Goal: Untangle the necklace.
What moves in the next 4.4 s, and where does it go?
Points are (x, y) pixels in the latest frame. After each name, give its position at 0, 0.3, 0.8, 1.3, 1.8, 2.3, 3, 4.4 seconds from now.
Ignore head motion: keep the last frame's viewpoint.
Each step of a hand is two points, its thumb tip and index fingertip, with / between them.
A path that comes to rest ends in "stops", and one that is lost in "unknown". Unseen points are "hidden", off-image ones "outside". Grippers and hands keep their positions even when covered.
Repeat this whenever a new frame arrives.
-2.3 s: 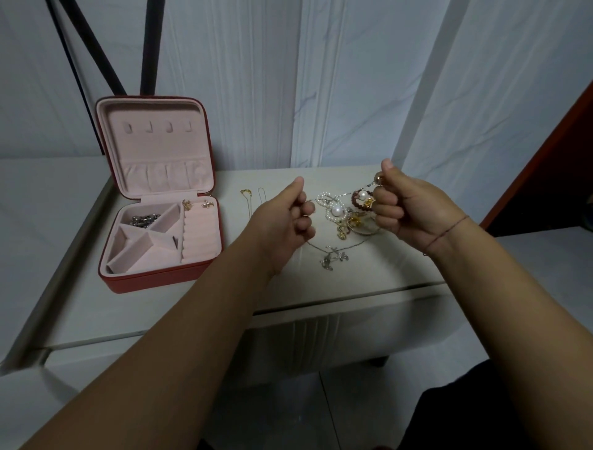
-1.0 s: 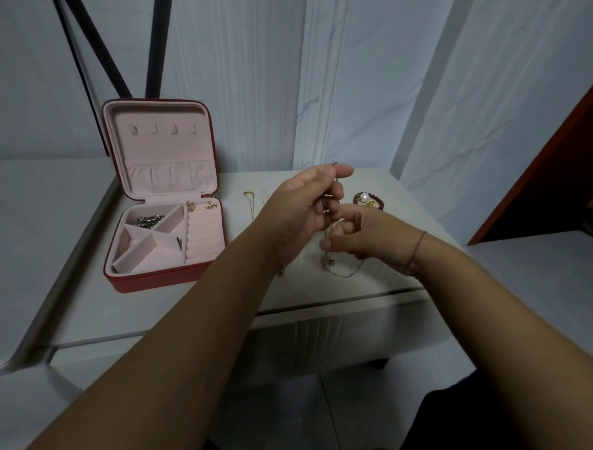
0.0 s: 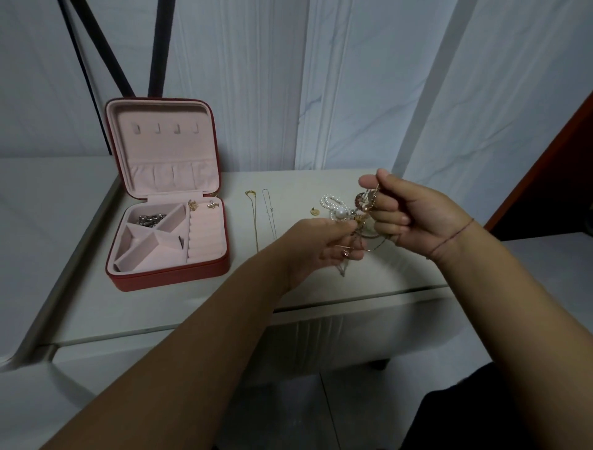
tangled silver chain necklace with pendants: (363, 227) (374, 224) (363, 219) (359, 226) (347, 223) (338, 241) (358, 214) (359, 214)
left hand: (354, 223)/(360, 232) (357, 235)/(362, 234) (347, 212)/(350, 217) (348, 219)/(349, 229) (343, 208)/(349, 219) (345, 222)/(345, 229) (343, 223)/(351, 225) (352, 216)/(353, 222)
right hand: (378, 172)/(362, 184) (389, 171)/(377, 181) (380, 186)/(375, 207) (365, 190)/(371, 205) (354, 209)/(352, 220) (343, 220)/(369, 235) (369, 192)/(379, 201) (370, 191)/(376, 199)

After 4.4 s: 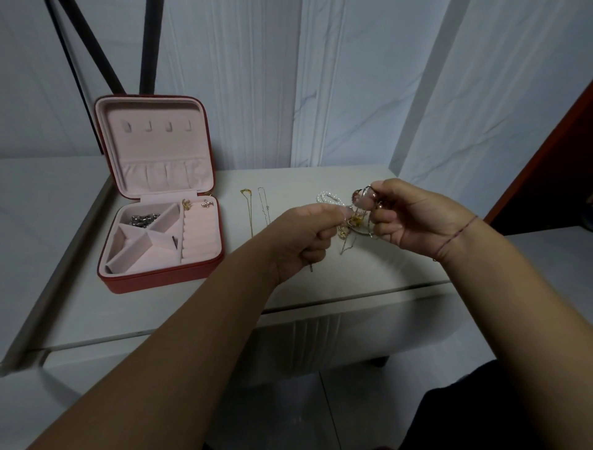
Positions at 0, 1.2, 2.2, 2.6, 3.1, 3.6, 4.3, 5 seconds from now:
tangled silver chain necklace with pendants: (356, 212) (353, 213) (351, 210) (351, 210) (358, 223) (355, 217) (353, 204) (355, 203)
left hand: (348, 213)/(350, 219) (344, 224)/(347, 213) (329, 214)/(337, 203) (329, 210)/(343, 211) (339, 206)/(347, 209) (348, 211)/(357, 219) (333, 203)/(338, 198) (344, 204)/(340, 200)

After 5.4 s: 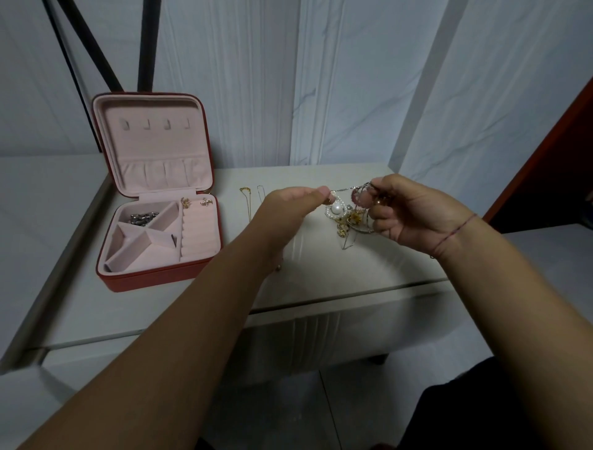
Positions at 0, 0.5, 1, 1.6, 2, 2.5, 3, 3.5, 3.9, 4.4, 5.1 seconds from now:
tangled silver chain necklace with pendants: (354, 197) (351, 204) (351, 199) (347, 194) (344, 198) (350, 206) (354, 206) (351, 206) (350, 209) (355, 204) (351, 200)
left hand: (327, 188)/(336, 200) (329, 211)/(337, 215) (338, 202)/(339, 196) (322, 175)/(329, 175) (321, 183)/(333, 188) (331, 204)/(340, 213) (335, 215)/(338, 229) (346, 203)/(344, 195) (340, 195)/(345, 202) (328, 202)/(330, 204) (318, 209)/(335, 202)
right hand: (367, 184)/(374, 191) (366, 181)/(368, 187) (367, 181)/(370, 187) (364, 183)/(367, 189) (364, 182)/(372, 189) (363, 184)/(366, 190) (364, 179)/(369, 186) (363, 185)/(359, 191) (364, 185)/(367, 191) (368, 183)/(375, 189) (366, 178)/(366, 185)

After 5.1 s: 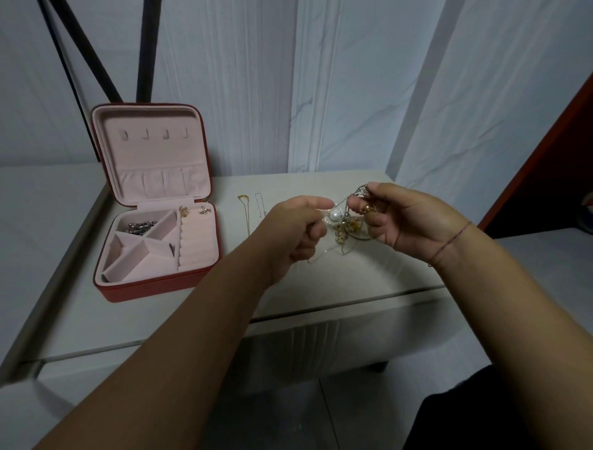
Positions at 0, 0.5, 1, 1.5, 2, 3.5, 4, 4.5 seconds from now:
left hand: (316, 217)/(332, 210) (341, 216)/(343, 224) (324, 202)/(331, 205) (335, 230)/(333, 217) (323, 178)/(343, 207) (338, 208)/(349, 228) (327, 203)/(334, 218) (308, 211)/(331, 212)

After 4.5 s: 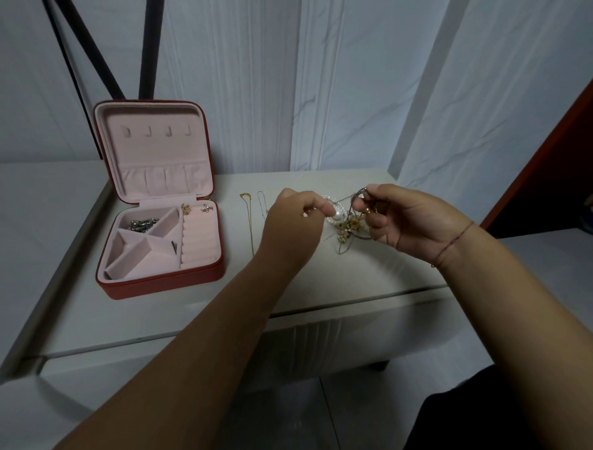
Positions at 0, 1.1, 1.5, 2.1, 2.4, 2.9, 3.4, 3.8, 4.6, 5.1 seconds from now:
left hand: (310, 209)/(334, 210) (339, 207)/(340, 204) (348, 212)/(340, 198) (350, 211)/(342, 197) (346, 209)/(344, 207) (322, 209)/(329, 209) (313, 204)/(336, 192) (353, 208)/(345, 202) (339, 201)/(343, 201) (332, 197)/(330, 193)
right hand: (361, 188)/(362, 196) (366, 189)/(363, 198) (364, 188)/(367, 196) (366, 187)/(369, 196) (367, 186)/(368, 195) (369, 188)/(370, 195) (365, 188)/(366, 197) (362, 188)/(364, 199) (365, 185)/(373, 194) (364, 189)/(373, 199)

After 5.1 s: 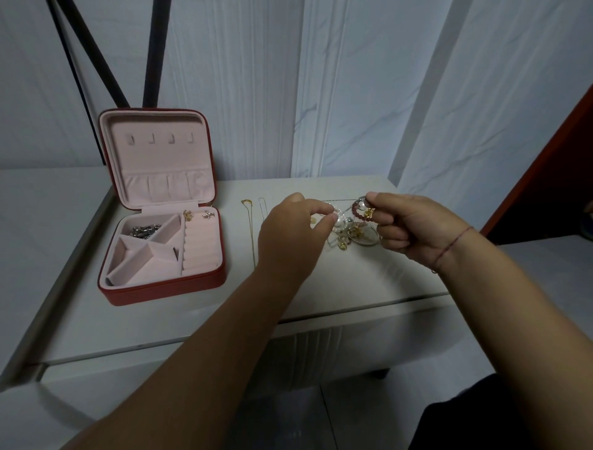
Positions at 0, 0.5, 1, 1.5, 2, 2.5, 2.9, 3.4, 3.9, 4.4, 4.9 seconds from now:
tangled silver chain necklace with pendants: (347, 210) (348, 221) (346, 224) (348, 224) (349, 222) (349, 219) (348, 216) (345, 220) (340, 232) (343, 235) (342, 238)
left hand: (333, 205)/(331, 201) (343, 201)/(327, 200) (335, 215)/(339, 221) (323, 208)/(331, 214) (342, 204)/(345, 204) (338, 214)/(347, 220) (343, 205)/(353, 211) (342, 208)/(344, 222) (339, 208)/(340, 225) (334, 203)/(341, 220) (342, 211)/(333, 206)
right hand: (364, 197)/(374, 208) (362, 199)/(366, 209) (352, 203)/(360, 209) (351, 196)/(365, 212) (355, 194)/(373, 216) (350, 188)/(367, 217) (351, 184)/(358, 206) (348, 188)/(357, 216) (346, 200)/(331, 209) (348, 199)/(356, 217) (351, 189)/(346, 195)

